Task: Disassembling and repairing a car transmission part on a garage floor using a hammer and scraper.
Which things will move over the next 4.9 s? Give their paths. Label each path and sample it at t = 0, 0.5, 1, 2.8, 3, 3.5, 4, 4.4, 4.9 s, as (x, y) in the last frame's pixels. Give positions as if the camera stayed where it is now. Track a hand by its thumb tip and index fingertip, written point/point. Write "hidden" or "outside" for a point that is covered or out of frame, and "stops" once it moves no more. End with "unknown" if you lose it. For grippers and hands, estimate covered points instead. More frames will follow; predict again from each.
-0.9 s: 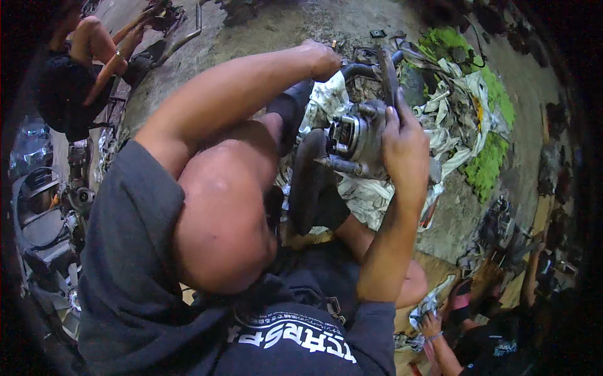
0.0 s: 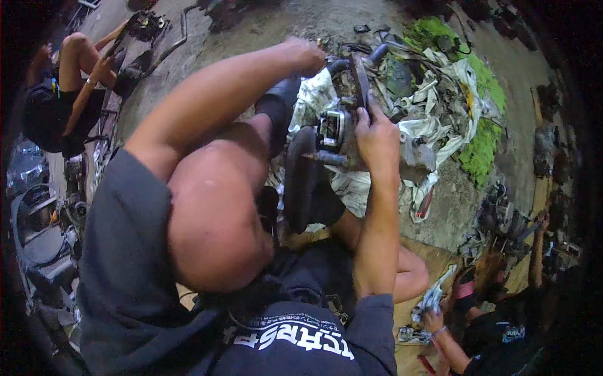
long dark scraper tool: (360, 83) (427, 181) (395, 173) (420, 156) stops
gray metal transmission housing: (356, 141) (370, 139) (375, 141) (376, 146) stops
black smartphone: hidden hidden hidden (336, 364) (337, 360) (340, 362) (364, 371) (364, 373) (350, 365)
left hand: (307, 62)/(310, 59) (366, 106)/(336, 94) (351, 120)/(327, 104) (304, 80)/(304, 73) (306, 88)/(306, 77) (289, 104)/(291, 93) (285, 112)/(290, 99) (287, 111)/(295, 100) (277, 108)/(286, 98)
right hand: (365, 108)/(375, 90) (415, 207)/(423, 204) (397, 203)/(403, 200) (326, 366)/outside (320, 361)/(330, 370) (325, 359)/(338, 365) (351, 364)/outside (351, 366)/outside (346, 362)/(343, 372)

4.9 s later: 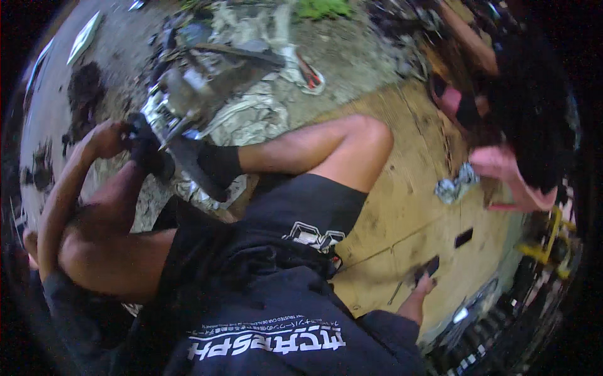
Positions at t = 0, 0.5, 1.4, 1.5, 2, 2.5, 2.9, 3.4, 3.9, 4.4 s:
long dark scraper tool: (240, 54) (240, 54) (331, 54) (321, 72) (290, 75) (290, 75) (290, 75) (290, 75) (290, 75) hidden
gray metal transmission housing: (203, 86) (203, 86) (207, 85) (215, 84) stops
black smartphone: (428, 269) (419, 269) (419, 269) (419, 269) (419, 269) (419, 269) (419, 269) (419, 269) (421, 269) (413, 294)
left hand: (130, 143)/(132, 131) (156, 127)/(155, 118) (155, 88)/(155, 74) (157, 90)/(156, 80) (110, 105)/(109, 94) (135, 38)/(141, 25) outside (220, 230)/(229, 221) (265, 320)/(263, 315) (259, 339)/(256, 333)
right hand: (425, 269)/(433, 279) (445, 167)/(458, 163) (337, 78)/(344, 67) (322, 89)/(331, 78) (400, 191)/(413, 191) (385, 178)/(399, 181) (383, 177)/(401, 178) (383, 179)/(401, 180) (421, 261)/(432, 280) (406, 297)/(416, 296)

